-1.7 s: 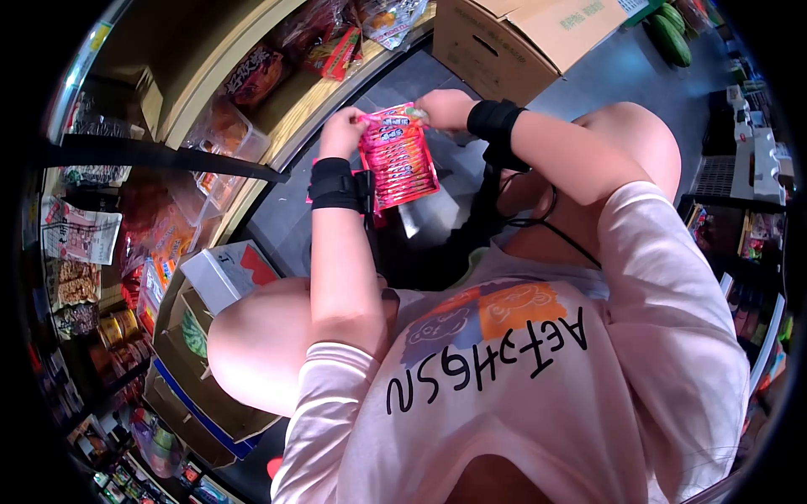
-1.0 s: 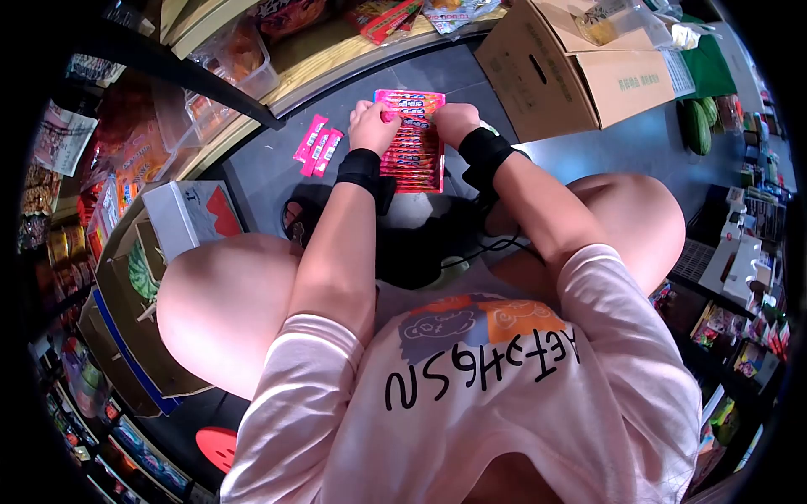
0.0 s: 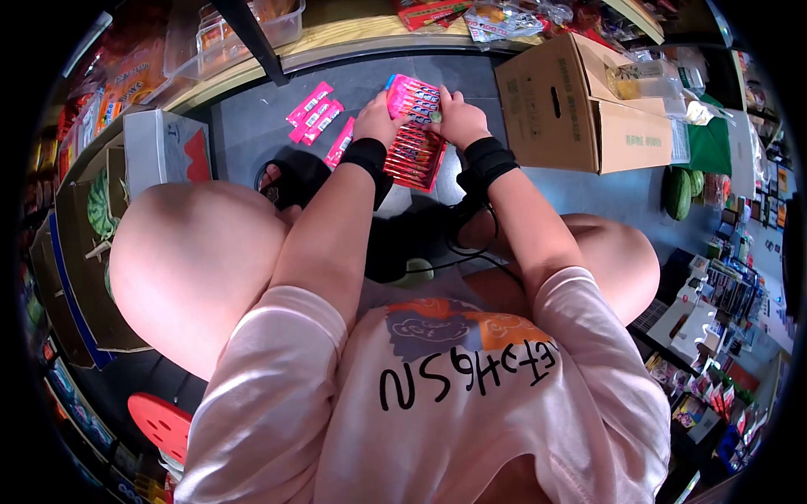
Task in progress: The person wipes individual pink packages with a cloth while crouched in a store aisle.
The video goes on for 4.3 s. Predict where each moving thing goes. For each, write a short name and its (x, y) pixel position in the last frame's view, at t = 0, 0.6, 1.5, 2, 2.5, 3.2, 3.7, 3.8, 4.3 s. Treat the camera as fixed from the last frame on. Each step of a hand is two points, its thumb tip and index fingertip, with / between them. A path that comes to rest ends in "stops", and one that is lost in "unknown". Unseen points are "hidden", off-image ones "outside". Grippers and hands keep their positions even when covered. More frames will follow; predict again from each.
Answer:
green and white striped cloth: (435, 117) (442, 108) (454, 93) (438, 88) (494, 20) outside (390, 67) (378, 73) (383, 81)
pink candy packet: (340, 142) (340, 142) (358, 130) (338, 126) (493, 35) (515, 54) (445, 53) (429, 61) (424, 11)
pink candy packet: hidden hidden hidden hidden (418, 25) (401, 23) outside outside outside
left hand: (407, 118)/(388, 95) (403, 110)/(386, 102) (347, 152)/(341, 131) (343, 143)/(329, 143) (446, 29)/(436, 36) (443, 20)/(438, 19) outside outside outside
right hand: (427, 127)/(445, 88) (430, 114)/(436, 82) (457, 46)/(463, 45) (475, 47)/(472, 58) outside/(531, 14) outside (394, 26)/(375, 17) (375, 42)/(358, 32) (383, 55)/(356, 36)

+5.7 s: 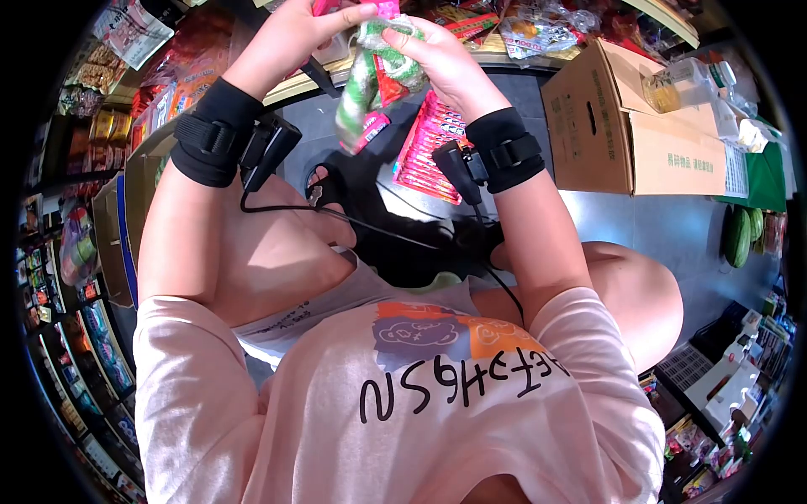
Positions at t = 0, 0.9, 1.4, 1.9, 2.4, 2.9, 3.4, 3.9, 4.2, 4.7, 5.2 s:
green and white striped cloth: (375, 73) (471, 70) (454, 82) (448, 86) (495, 109) (526, 160) (517, 153) (506, 152) stops
pink candy packet: (386, 48) (388, 8) (400, 11) (408, 21) (431, 63) (449, 128) (447, 130) (442, 132) hidden hidden hidden
pink candy packet: (322, 8) (298, 41) (318, 52) (332, 45) (386, 38) (420, 111) (418, 117) (416, 123) (416, 122) stops
left hand: (379, 1)/(373, 7) outside (377, 12)/(388, 9) (384, 24)/(372, 35) (407, 61)/(400, 61) (428, 118)/(424, 114) (428, 124)/(420, 117) (422, 134)/(412, 121) (421, 132)/(413, 121) (432, 129)/(417, 124) (422, 117)/(412, 117)
right hand: (384, 34)/(371, 26) (466, 13)/(447, 27) (448, 14)/(440, 20) (439, 17)/(438, 25) (460, 67)/(468, 70) (470, 141)/(482, 144) (454, 141)/(473, 106) (448, 140)/(453, 99) (451, 135)/(453, 100) (451, 130)/(466, 99) (453, 131)/(469, 103)

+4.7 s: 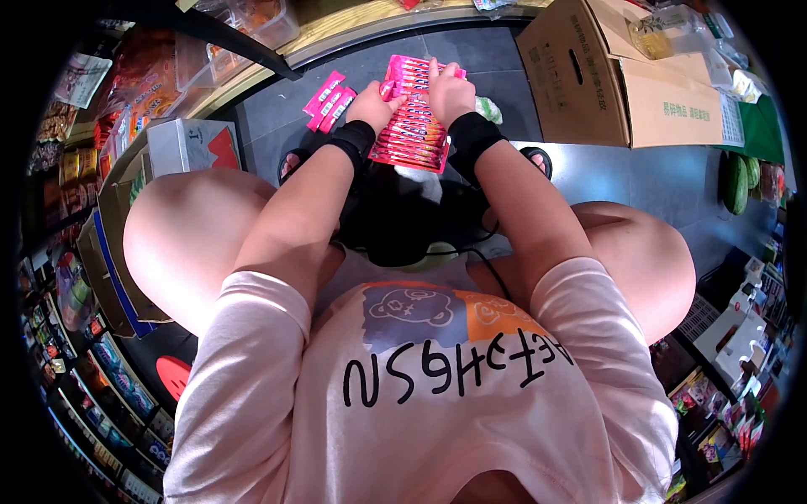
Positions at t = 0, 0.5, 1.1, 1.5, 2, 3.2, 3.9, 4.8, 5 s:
green and white striped cloth: (487, 111) (489, 107) (419, 23) (324, 33) (334, 1) (462, 109) (500, 106) stops
pink candy packet: (386, 91) (384, 85) (335, 48) (279, 15) hidden (420, 82) (425, 99) stops
left hand: (401, 97)/(383, 93) (388, 85)/(377, 87) outside (256, 9)/outside outside (400, 72)/(404, 71) (399, 98)/(405, 86) stops
right hand: (422, 95)/(434, 59) (424, 96)/(438, 63) (332, 16)/(339, 4) (320, 42)/(307, 22) outside (434, 106)/(442, 93) (451, 99)/(451, 98) stops

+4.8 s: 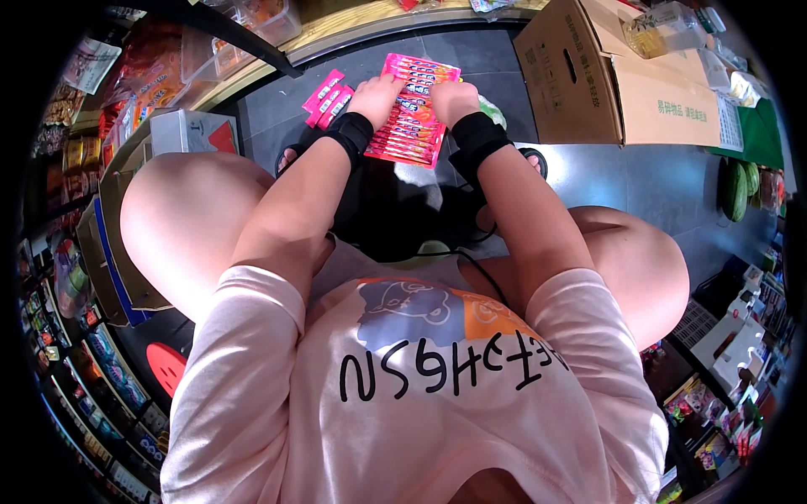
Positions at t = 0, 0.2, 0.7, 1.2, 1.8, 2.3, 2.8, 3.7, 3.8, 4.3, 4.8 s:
green and white striped cloth: (490, 113) (493, 108) (447, 108) (437, 135) (476, 119) (473, 116) (485, 116) (459, 64) (454, 60) (431, 60) (431, 62)
pink candy packet: (335, 106) (335, 106) (335, 106) (335, 106) (335, 106) (335, 106) (335, 106) (335, 106) (335, 106) (346, 94) (343, 87)
pink candy packet: (324, 105) (324, 105) (324, 105) (324, 105) (324, 105) (324, 105) (324, 105) (324, 105) (324, 105) (334, 94) (333, 89)
left hand: (392, 95)/(398, 86) (390, 94)/(394, 81) (398, 94)/(402, 83) (392, 96)/(394, 61) (397, 96)/(382, 85) (388, 97)/(380, 86) (419, 103)/(417, 68) (322, 82)/(310, 80) (327, 98)/(307, 94) (336, 116)/(319, 88) (339, 107)/(326, 86)
right hand: (438, 100)/(440, 100) (442, 97)/(443, 96) (440, 86)/(442, 84) (426, 121)/(431, 120) (425, 115)/(427, 115) (425, 110)/(428, 111) (421, 110)/(437, 59) (460, 22)/(450, 31) (462, 18)/(454, 26) (450, 27)/(439, 31) (446, 32)/(433, 36)

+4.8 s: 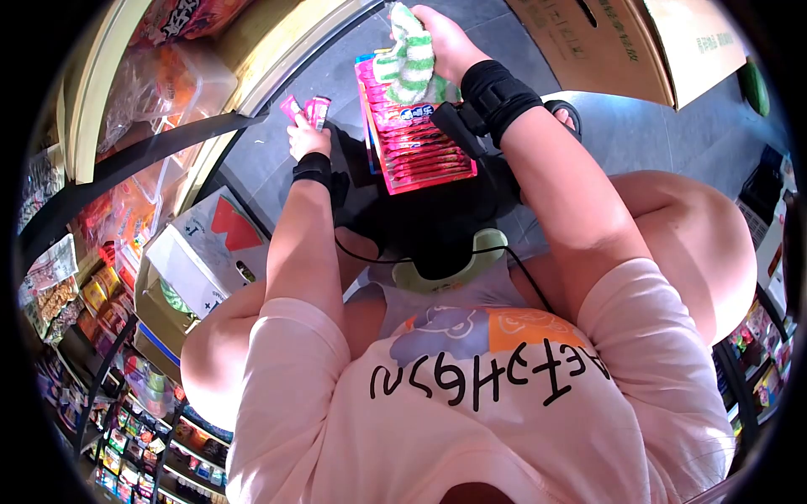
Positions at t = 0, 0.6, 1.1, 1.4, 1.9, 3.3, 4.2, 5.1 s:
green and white striped cloth: (410, 58) (405, 55) (222, 0) (172, 106) (198, 127) (275, 219) (473, 147) (441, 1)
pink candy packet: (319, 113) (315, 122) (271, 151) (198, 282) (136, 252) (122, 245) (411, 126) hidden
pink candy packet: (309, 115) (306, 114) (279, 132) (252, 152) (163, 242) (65, 244) (360, 112) (337, 59)
pink candy packet: (293, 111) (297, 104) (262, 117) (227, 132) (128, 196) (88, 227) (356, 108) (296, 22)
left hand: (326, 132)/(300, 118) (315, 110)/(309, 108) (221, 86)/(292, 77) (89, 197)/(145, 129) (125, 243)/(144, 199) (73, 262)/(79, 253) (368, 131)/(364, 122) (266, 53)/(340, 23)
right hand: (410, 11)/(395, 26) (407, 11)/(393, 22) outside (119, 232)/(81, 138) (193, 88)/(191, 48) (220, 217)/(208, 193) (442, 119)/(451, 106) outside

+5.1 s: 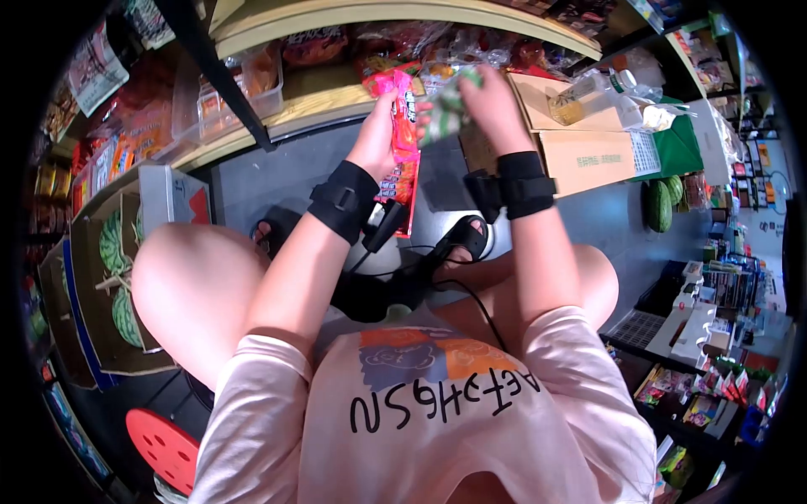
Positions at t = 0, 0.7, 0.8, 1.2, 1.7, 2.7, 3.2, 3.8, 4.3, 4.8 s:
green and white striped cloth: (446, 108) (467, 131) (464, 130) (462, 133) (478, 151) (468, 212) (455, 204) (443, 197) (433, 189) (432, 187)
pink candy packet: (403, 111) (444, 100) (435, 115) (430, 104) (455, 101) (415, 156) (385, 194) stops
pink candy packet: (381, 91) (403, 90) (407, 90) (426, 90) (439, 110) (372, 157) (355, 183) (364, 164) stops
left hand: (394, 90)/(417, 98) (464, 114)/(479, 102) (462, 114)/(467, 99) (457, 107)/(454, 89) (463, 107)/(466, 111) (390, 137)/(394, 137) (361, 196)/(360, 190) (362, 192)/(358, 176) (371, 203)/(369, 177) (370, 203)/(373, 182)
right hand: (461, 81)/(469, 77) (477, 97)/(474, 74) (472, 99)/(461, 82) (468, 113)/(454, 101) (473, 128)/(473, 112) (450, 185)/(455, 182) (412, 195)/(411, 193) (406, 195)/(405, 183) (400, 207)/(404, 187) (401, 206)/(403, 188)

